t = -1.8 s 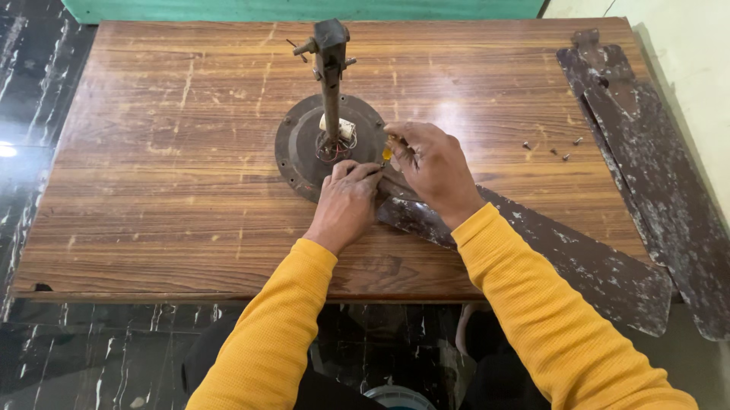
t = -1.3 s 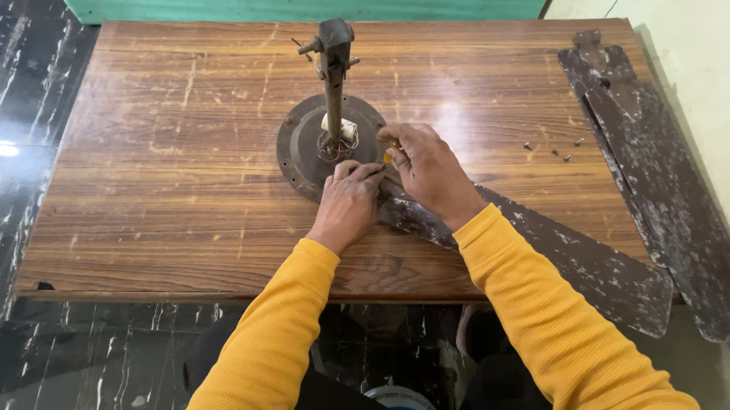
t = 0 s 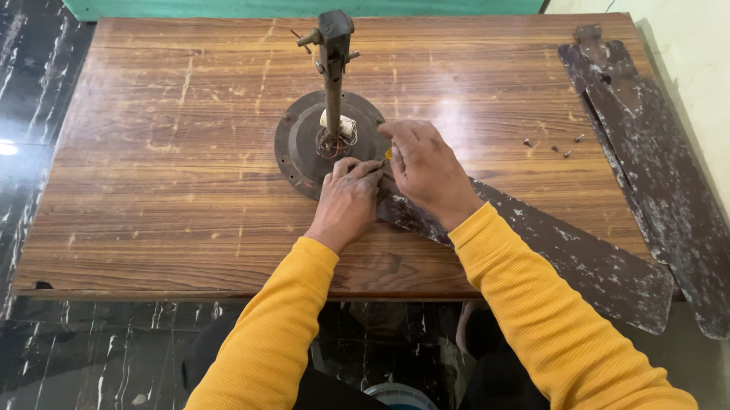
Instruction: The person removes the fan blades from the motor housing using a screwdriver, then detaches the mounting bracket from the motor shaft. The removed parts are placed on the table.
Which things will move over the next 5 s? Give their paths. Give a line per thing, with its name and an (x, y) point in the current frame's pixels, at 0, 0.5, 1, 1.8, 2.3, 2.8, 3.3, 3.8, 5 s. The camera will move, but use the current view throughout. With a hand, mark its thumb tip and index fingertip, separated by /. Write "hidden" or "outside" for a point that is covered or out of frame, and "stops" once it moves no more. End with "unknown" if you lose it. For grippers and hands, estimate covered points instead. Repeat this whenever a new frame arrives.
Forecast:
yellow screwdriver: (390, 151) (395, 154) (396, 155) (396, 159) (395, 155) (392, 156) (398, 154) (404, 157) (417, 150)
right hand: (393, 147)/(386, 129) (398, 150)/(401, 145) (393, 153)/(400, 147) (399, 153)/(417, 150) (396, 155)/(401, 147) (391, 157)/(390, 141) (393, 152)/(399, 138) (398, 155)/(410, 149) (423, 151)/(438, 160)

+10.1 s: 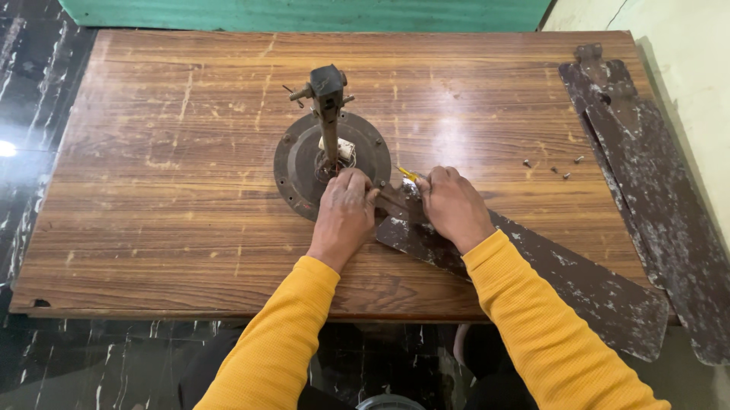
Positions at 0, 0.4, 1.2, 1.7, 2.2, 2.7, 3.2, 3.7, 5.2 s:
yellow screwdriver: (411, 175) (403, 157) (374, 176) (377, 175) (376, 176) (376, 175) (382, 172) stops
small metal screw: hidden hidden hidden hidden hidden (364, 247) hidden hidden (375, 198)
left hand: (373, 193)/(367, 186) (373, 194)/(368, 184) (375, 201)/(373, 191) (369, 217)/(359, 214) (367, 249)/(356, 238) (365, 248)/(354, 236) (362, 243)/(356, 236) (372, 219)/(365, 219) (382, 205)/(374, 200)
right hand: (419, 179)/(434, 188) (409, 167)/(414, 162) (387, 179)/(387, 169) (390, 183)/(388, 166) (388, 183)/(387, 169) (387, 181)/(386, 167) (384, 181)/(395, 173) (386, 181)/(392, 174) (398, 181)/(392, 172)

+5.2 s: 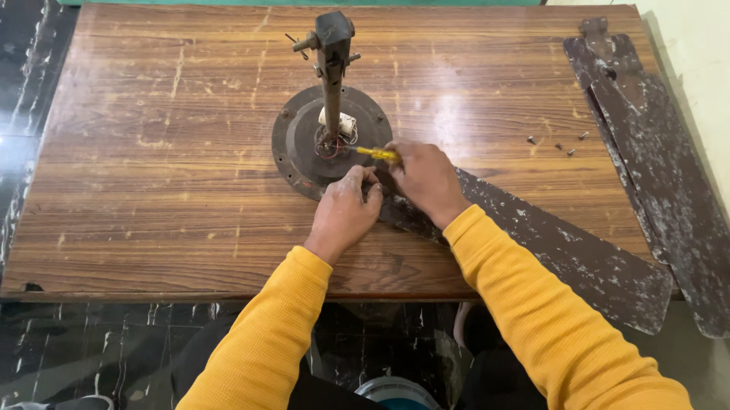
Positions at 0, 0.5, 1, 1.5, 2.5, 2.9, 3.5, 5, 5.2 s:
yellow screwdriver: (380, 154) (547, 131) (586, 142) (586, 142) (457, 181) (454, 186) (620, 133) (514, 185) (613, 138)
worn brown fan blade: (533, 240) (533, 240) (533, 240) (533, 240) (533, 240) (533, 240) (533, 240) (538, 194) (629, 163)
small metal screw: hidden (524, 137) (570, 160) (567, 163) (583, 158) stops
small metal screw: (371, 180) (389, 179) (417, 185) (416, 188) (435, 189) (438, 189) (589, 149) (571, 138) (571, 138)
left hand: (378, 186)/(370, 182) (390, 188)/(381, 185) (408, 192)/(402, 186) (406, 196)/(401, 188) (416, 195)/(418, 193) (418, 192)/(423, 202) (384, 212)/(371, 239) (387, 167)/(398, 167) (318, 129)/(312, 136)
right hand: (395, 162)/(388, 153) (539, 147)/(555, 156) (574, 156)/(583, 161) (568, 162)/(581, 161) (429, 200)/(444, 189) (437, 194)/(446, 194) (590, 148)/(602, 155) (502, 235)/(528, 191) (569, 181)/(610, 142)

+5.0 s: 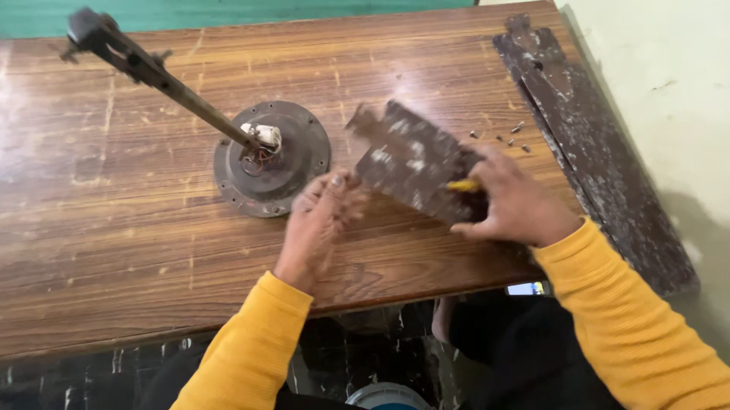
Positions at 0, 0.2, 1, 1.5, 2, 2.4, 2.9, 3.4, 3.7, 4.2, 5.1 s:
yellow screwdriver: (463, 186) (547, 132) (593, 108) (567, 118) (439, 193) (457, 203) (461, 210) (470, 226) (470, 226) hidden hidden
worn brown fan blade: (479, 196) (557, 158) (621, 151) (616, 178) stops
fan motor housing with downrod: (271, 157) (271, 157) (275, 151) (276, 160) (285, 175) (336, 235) (339, 251) (329, 253) stops
small metal nut: (159, 59) (159, 59) (159, 59) (159, 59) (257, 60) (304, 125) (330, 159) (328, 166) (327, 172) (324, 187) (335, 187)
left hand: (337, 182)/(349, 180) (260, 152)/(256, 158) (301, 163)/(259, 132) (289, 129)/(245, 102) (274, 134)/(280, 134) (322, 193)/(331, 190) (330, 205)/(329, 180) (330, 196)/(296, 157) (329, 204)/(292, 166) (335, 201)/(302, 164) (337, 202)/(307, 168)
right hand: (458, 235)/(477, 190) (514, 176)/(546, 136) (557, 138)/(602, 131) (547, 132)/(569, 143) (452, 202)/(462, 203) (475, 217)/(482, 204) (370, 168)/(367, 170) (337, 161)/(327, 172) (336, 166)/(342, 182) (345, 189)/(347, 162) (358, 188)/(356, 166)

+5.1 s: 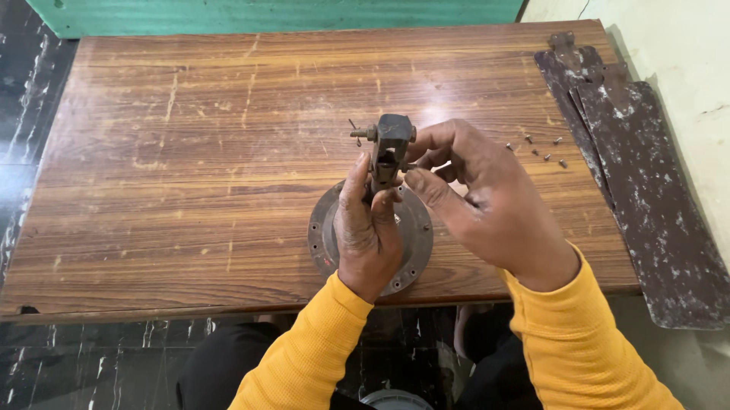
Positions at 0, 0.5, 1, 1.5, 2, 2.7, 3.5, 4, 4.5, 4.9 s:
right hand: (412, 178)/(410, 158) (405, 178)/(404, 167) (409, 175)/(404, 153) (406, 179)/(400, 162) (409, 173)/(397, 167) (409, 168)/(396, 163) (410, 170)/(400, 161) (409, 179)/(408, 157) (411, 173)/(409, 165) (406, 186)/(411, 151)

